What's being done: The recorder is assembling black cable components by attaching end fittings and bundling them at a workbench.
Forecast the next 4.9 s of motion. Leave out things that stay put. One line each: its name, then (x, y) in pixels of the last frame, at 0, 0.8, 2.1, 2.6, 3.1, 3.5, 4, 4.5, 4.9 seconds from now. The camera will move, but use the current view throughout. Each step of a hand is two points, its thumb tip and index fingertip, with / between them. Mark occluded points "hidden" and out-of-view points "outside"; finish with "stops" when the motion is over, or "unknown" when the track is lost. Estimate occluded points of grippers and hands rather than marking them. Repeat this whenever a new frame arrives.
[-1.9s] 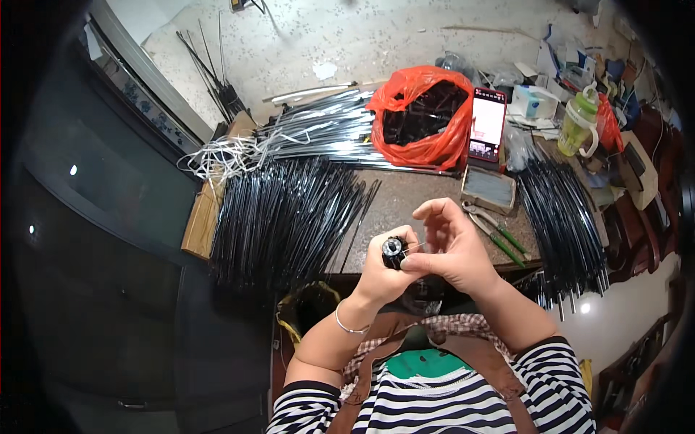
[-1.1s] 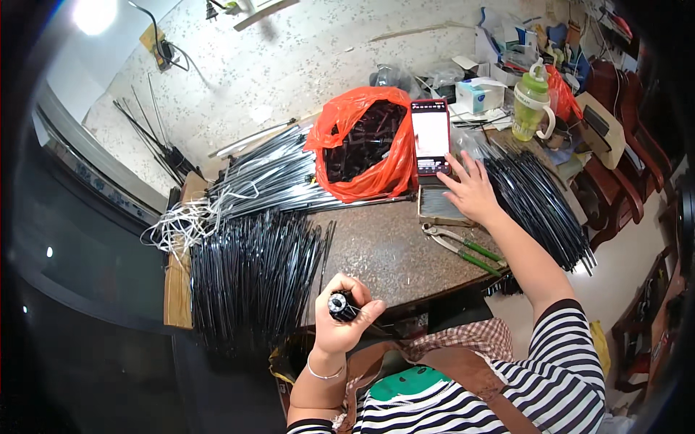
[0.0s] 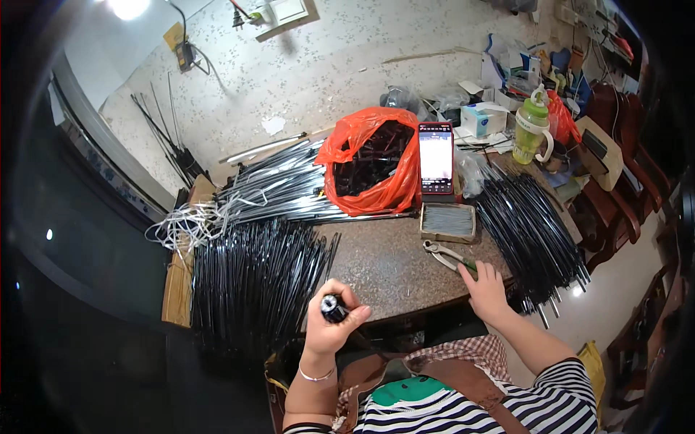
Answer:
black folding umbrella frame: (336, 311) (316, 346) (309, 340) (314, 347) (323, 330) (334, 320) (340, 310) (449, 235) (410, 297)
green-handled pincers: (456, 260) (405, 333) (398, 306) (398, 343) (380, 333) (407, 268) (458, 256) (478, 255) (478, 255)
left hand: (379, 321)/(356, 316) (359, 351)/(339, 344) (359, 363)/(335, 326) (370, 358)/(345, 347) (367, 336)/(345, 316) (385, 322)/(356, 286) (317, 299)/(310, 269) (349, 363)/(378, 309) (409, 301)/(404, 286)
right hand: (475, 305)/(471, 279) (452, 377)/(441, 369) (434, 339)/(425, 316) (415, 394)/(399, 386) (410, 367)/(408, 352) (437, 312)/(440, 299) (470, 286)/(480, 265) (462, 232)/(455, 222) (421, 309)/(409, 290)

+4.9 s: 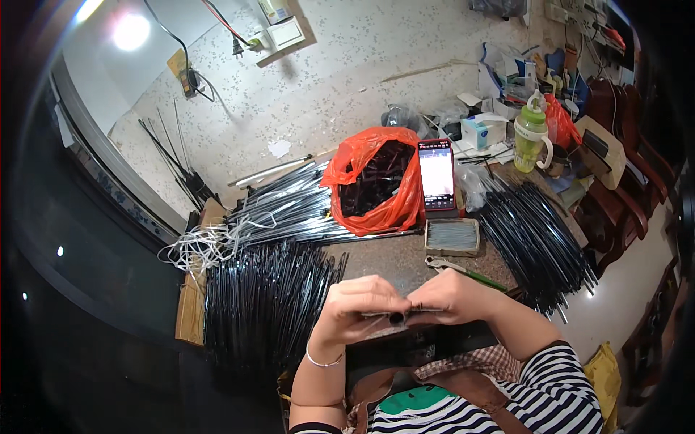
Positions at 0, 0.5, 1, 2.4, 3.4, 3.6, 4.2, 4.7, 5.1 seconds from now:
black folding umbrella frame: (408, 318) (407, 259) (426, 255) (400, 259) (388, 280) (389, 277) (421, 280) (414, 309) (398, 311)
black plastic umbrella runner: hidden hidden (358, 184) (383, 227) (375, 263) (380, 262) (429, 265) (412, 290) (401, 294)
left hand: (407, 321)/(401, 308) (395, 262)/(379, 224) (364, 205)/(363, 209) (409, 273)/(376, 236) (386, 287)/(355, 267) (387, 288)/(359, 269) (398, 337)/(377, 318) (406, 312)/(406, 304) (395, 313)/(392, 306)
right hand: (420, 329)/(409, 311) (418, 266)/(418, 251) (429, 273)/(432, 247) (411, 285)/(418, 267) (403, 287)/(402, 274) (405, 288)/(402, 275) (432, 288)/(435, 259) (430, 312)/(428, 287) (417, 316)/(421, 302)

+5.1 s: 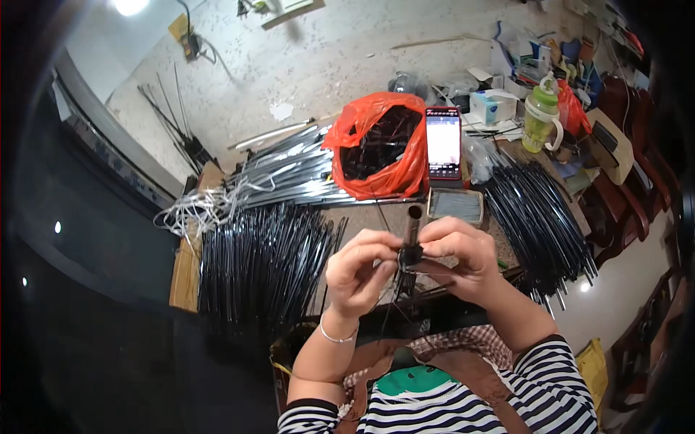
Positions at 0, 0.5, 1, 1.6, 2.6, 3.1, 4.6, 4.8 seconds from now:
black folding umbrella frame: (407, 273) (409, 263) (401, 270) (393, 271) (310, 282) (320, 291) (337, 286) (331, 286)
green-handled pincers: (481, 244) (481, 244) (481, 244) (481, 244) (450, 234) (434, 274) (403, 285) (394, 317)
black plastic umbrella runner: (410, 255) (403, 242) (388, 251) (382, 265) (280, 286) (308, 285) (320, 278) (315, 277)
left hand: (403, 276)/(401, 268) (404, 271)/(405, 244) (398, 281)/(384, 250) (417, 284)/(401, 267) (337, 266)/(328, 232) (347, 292)/(357, 266) (351, 301)/(363, 277) (340, 300)/(361, 286)
right hand: (427, 280)/(434, 264) (433, 260)/(430, 242) (412, 279)/(417, 262) (412, 281)/(415, 273) (460, 274)/(458, 254) (455, 310)/(448, 297) (449, 313)/(439, 280) (442, 349)/(434, 347)

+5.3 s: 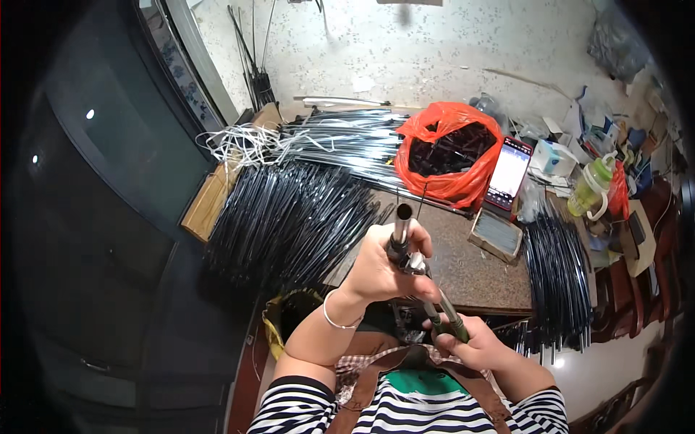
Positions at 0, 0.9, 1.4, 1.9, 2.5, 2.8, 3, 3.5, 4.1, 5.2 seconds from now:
black folding umbrella frame: (399, 264) (407, 267) (378, 238) (388, 236) (469, 192) (453, 161) (447, 166) (448, 176) stops
green-handled pincers: (439, 303) (445, 299) (474, 248) (467, 255) stops
black plastic umbrella runner: (397, 252) (406, 258) (344, 215) (340, 202) (468, 133) (445, 129) (433, 127) stops
white plastic tying strap: hidden hidden hidden hidden hidden hidden (345, 117) (350, 109) (483, 236) (582, 270)
left hand: (443, 312)/(433, 257) (451, 277)/(444, 260) (433, 212)/(464, 216) (441, 200)/(466, 206) (443, 216)/(441, 197) (371, 155)/(369, 149) (339, 139)/(345, 130) (354, 127)/(345, 134) (455, 228)/(448, 226) (574, 276)/(566, 286)
right hand: (452, 348)/(444, 324) (448, 335)/(448, 322) (494, 274)/(508, 269) (573, 251)/(588, 238) (476, 221)/(493, 190) (456, 179)/(474, 156) (470, 170)/(481, 153) (513, 191)/(519, 194) (559, 248)/(549, 280) (609, 280)/(588, 276)

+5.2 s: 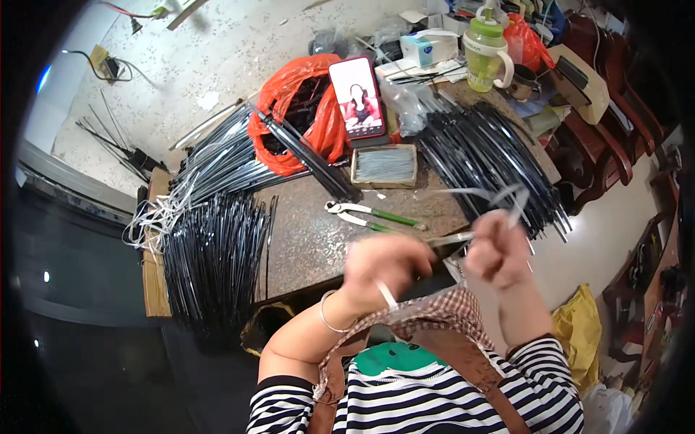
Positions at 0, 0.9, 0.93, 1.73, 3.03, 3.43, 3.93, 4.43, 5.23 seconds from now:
white plastic tying strap: (450, 239) (458, 200) (463, 199) (244, 287) (245, 271) (272, 265) (263, 261) (286, 267) (261, 261)
bundle of assembled umbrella frames: (489, 168) (464, 197) (468, 195) (252, 211) (285, 276) (282, 264) stops
left hand: (415, 271)/(432, 270) (422, 191)/(451, 203) (414, 187)/(446, 199) (200, 248)/(206, 241) (249, 284)/(257, 276) (258, 269)/(258, 270) (244, 260)/(247, 273) (301, 273)/(292, 254) (260, 272)/(250, 279)
right hand: (519, 230)/(477, 234) (476, 203)/(460, 200) (474, 198)/(457, 194) (244, 206)/(236, 213) (263, 287)/(256, 274) (261, 265)/(251, 246) (240, 260)/(256, 255) (248, 250)/(276, 251) (278, 269)/(283, 266)

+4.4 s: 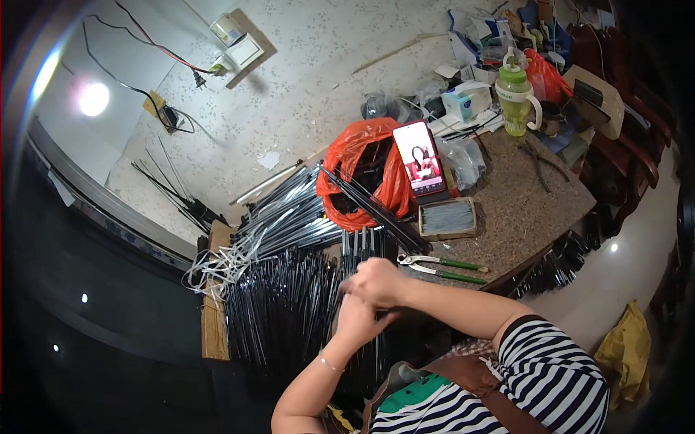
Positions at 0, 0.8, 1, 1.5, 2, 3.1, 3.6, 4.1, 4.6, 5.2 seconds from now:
white plastic tying strap: (380, 310) (355, 307) (352, 314) (351, 327) (378, 310) (357, 335) (360, 337) (356, 340) hidden hidden
bundle of assembled umbrella frames: (367, 309) (367, 309) (367, 309) (367, 309) (367, 309) (367, 309) (367, 309) (359, 331) (316, 320) (382, 349)
left hand: (391, 315)/(383, 300) (352, 317)/(343, 323) (340, 330)/(341, 338) (338, 337)/(341, 342) (378, 343)/(371, 323) (365, 337)/(371, 338) (361, 339)/(360, 335) (378, 352)/(342, 317) (367, 385)/(333, 348) (378, 423)/(342, 367)
right hand: (352, 295)/(371, 297) (372, 312)/(375, 310) (385, 320)/(388, 324) (366, 313)/(375, 324) (376, 321)/(384, 330) (384, 342)/(381, 352) (373, 339)/(366, 333) (366, 339)/(388, 326) (342, 396)/(329, 338) (393, 414)/(394, 358)

